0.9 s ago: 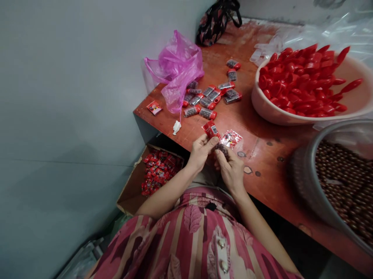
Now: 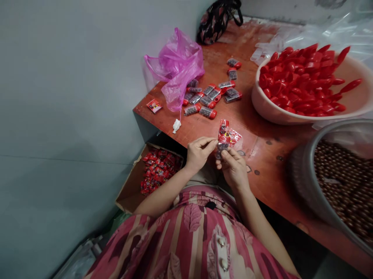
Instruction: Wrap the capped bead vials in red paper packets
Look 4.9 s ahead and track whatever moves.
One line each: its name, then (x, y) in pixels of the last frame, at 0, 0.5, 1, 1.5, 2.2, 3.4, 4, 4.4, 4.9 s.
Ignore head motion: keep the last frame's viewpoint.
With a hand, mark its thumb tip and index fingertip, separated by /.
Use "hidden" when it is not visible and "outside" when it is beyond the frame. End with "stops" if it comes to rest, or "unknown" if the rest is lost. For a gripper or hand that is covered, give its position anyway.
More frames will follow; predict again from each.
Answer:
red printed packet: (224, 131) (218, 132) (215, 136) (215, 139) (215, 141) (221, 144) (218, 149) (222, 144) (223, 152)
red-capped bead vial: (221, 150) (220, 150) (221, 151) (221, 154) (223, 155) (229, 160) (229, 163) (231, 160) (235, 160)
left hand: (217, 142)/(220, 141) (219, 139)/(217, 148) (219, 145)/(218, 150) (219, 146)/(218, 155) (213, 138)/(206, 133) (226, 148)/(219, 149) (222, 154)/(219, 155) (225, 151)/(222, 151) (229, 156)/(224, 159)
right hand: (222, 151)/(220, 150) (218, 153)/(217, 150) (220, 152)/(218, 154) (219, 154)/(217, 154) (221, 155)/(220, 158) (227, 151)/(224, 154) (229, 157)/(223, 160) (229, 153)/(225, 156) (226, 164)/(226, 163)

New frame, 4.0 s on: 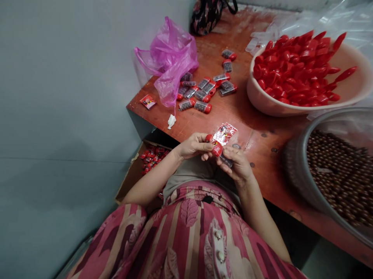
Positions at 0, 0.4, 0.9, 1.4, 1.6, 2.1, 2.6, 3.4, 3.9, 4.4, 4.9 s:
red printed packet: (212, 143) (216, 138) (217, 145) (221, 141) (220, 143) (217, 149) (212, 136) (224, 138) (225, 138) (217, 147) (215, 145)
red-capped bead vial: (223, 157) (225, 153) (229, 153) (230, 150) (228, 153) (222, 164) (248, 149) (259, 143) (259, 143) (259, 143) (252, 145)
left hand: (215, 147)/(213, 149) (218, 145)/(216, 145) (222, 149)/(218, 152) (225, 156)/(224, 146) (225, 155)/(222, 152) (223, 156)/(219, 159) (214, 138)/(215, 140) (221, 142)/(224, 143) (218, 137)/(221, 140) (216, 151)/(216, 135) (218, 143)/(216, 134)
right hand: (223, 150)/(218, 154) (223, 146)/(220, 149) (220, 157)/(220, 156) (226, 151)/(225, 155) (226, 154)/(225, 156) (223, 165)/(215, 167) (239, 150)/(239, 153) (232, 141)/(231, 146) (231, 140)/(227, 143) (222, 150)/(223, 156) (253, 143)/(242, 133)

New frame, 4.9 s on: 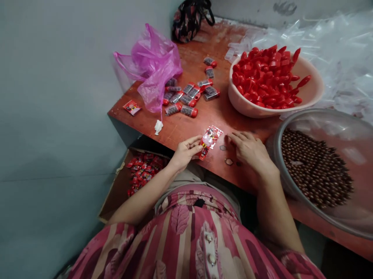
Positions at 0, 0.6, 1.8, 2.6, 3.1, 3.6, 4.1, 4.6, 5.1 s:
red printed packet: (203, 149) (199, 140) (208, 137) (214, 134) (215, 136) (216, 135) (208, 136) (212, 131) (212, 133)
red-capped bead vial: (237, 146) (232, 149) (223, 152) (224, 150) (219, 144) (220, 141) (211, 141) (215, 136) (216, 135)
left hand: (206, 147)/(204, 137) (199, 135)/(199, 139) (206, 134)/(206, 136) (222, 137)/(220, 139) (222, 141)/(219, 141) (222, 140)/(222, 143) (208, 134)/(213, 139) (214, 137)/(218, 143) (210, 137)/(199, 128)
right hand: (238, 143)/(228, 135) (237, 139)/(240, 137) (231, 151)/(237, 157) (231, 146)/(235, 151) (221, 149)/(225, 145) (220, 145)/(221, 134) (219, 148)/(219, 138) (219, 143)/(219, 136) (223, 142)/(218, 142)

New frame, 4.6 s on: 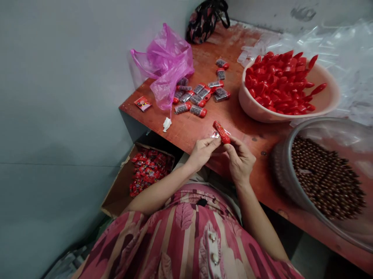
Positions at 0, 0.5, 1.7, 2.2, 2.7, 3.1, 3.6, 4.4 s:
red printed packet: hidden hidden (218, 138) (221, 137) (208, 135) (186, 133) (179, 131) (199, 124)
red-capped bead vial: (198, 111) (198, 111) (198, 111) (198, 111) (198, 111) (196, 111) (205, 122) (209, 137)
left hand: (223, 138)/(226, 145) (219, 138)/(208, 128) (172, 145)/(172, 137) (219, 139)/(221, 135) (210, 135)/(212, 137) (190, 133)/(190, 141) (182, 126)/(182, 131) (201, 121)/(201, 129)
right hand: (227, 145)/(227, 137) (232, 143)/(225, 143) (231, 142)/(229, 140) (235, 141)/(233, 140) (212, 132)/(216, 125) (197, 110)/(191, 107) (210, 120)/(199, 117) (205, 142)/(206, 143)

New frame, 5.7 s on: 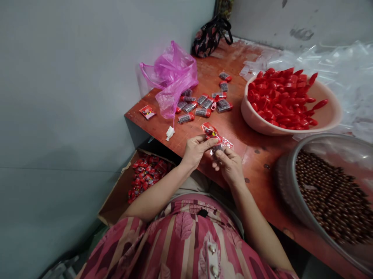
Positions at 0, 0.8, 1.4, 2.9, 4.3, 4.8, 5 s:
red printed packet: (210, 133) (212, 133) (211, 136) (171, 154) hidden hidden hidden
red-capped bead vial: (217, 150) (217, 151) (217, 151) (172, 155) hidden hidden hidden
red printed packet: hidden hidden hidden (222, 148) (209, 146) (195, 137) (192, 138)
red-capped bead vial: (224, 108) (224, 108) (224, 108) (224, 108) (224, 108) (219, 114) (220, 125)
red-capped bead vial: (223, 103) (223, 103) (223, 103) (223, 103) (223, 103) (220, 108) (220, 111)
left hand: (218, 140)/(217, 140) (220, 142)/(218, 150) (219, 144)/(215, 154) (175, 161)/(180, 160) (210, 144)/(208, 152) (195, 137)/(194, 143) (194, 133)/(192, 139)
right hand: (216, 151)/(215, 154) (216, 152)/(215, 157) (214, 154)/(213, 160) (205, 167)/(210, 158) (214, 128)/(214, 128) (216, 107)/(220, 109) (218, 114)/(221, 115)

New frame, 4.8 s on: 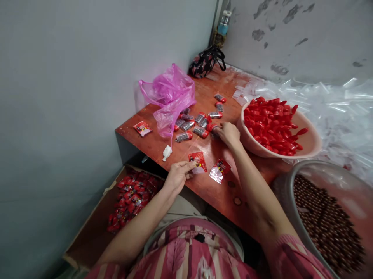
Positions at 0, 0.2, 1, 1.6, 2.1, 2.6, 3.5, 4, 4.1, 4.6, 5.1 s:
red printed packet: (198, 162) (195, 163) (214, 166) (220, 161) (218, 162) (225, 185) (214, 161) (221, 164) (224, 167) (223, 165) (210, 179)
red-capped bead vial: (216, 134) (219, 147) (219, 178) (224, 177) (223, 181) (221, 181) (218, 179) (222, 184) (223, 186) (223, 179) (212, 183)
red-capped bead vial: (217, 128) (219, 133) (223, 148) stops
left hand: (198, 162)/(195, 167) (196, 158)/(193, 162) (215, 163)/(211, 164) (228, 170)/(225, 169) (229, 174)/(225, 178) (230, 194)/(215, 197) (225, 170)/(223, 170) (233, 179)/(227, 174) (234, 183)/(230, 180) (228, 176)/(225, 180) (215, 190)/(216, 191)
right hand: (214, 128)/(218, 130) (218, 137)/(220, 137) (221, 183)/(221, 179) (225, 181)/(227, 177) (224, 182)/(223, 180) (227, 174)/(224, 171) (221, 188)/(222, 182) (227, 190)/(227, 188) (227, 190)/(228, 187) (227, 185)/(228, 183) (213, 190)/(222, 187)

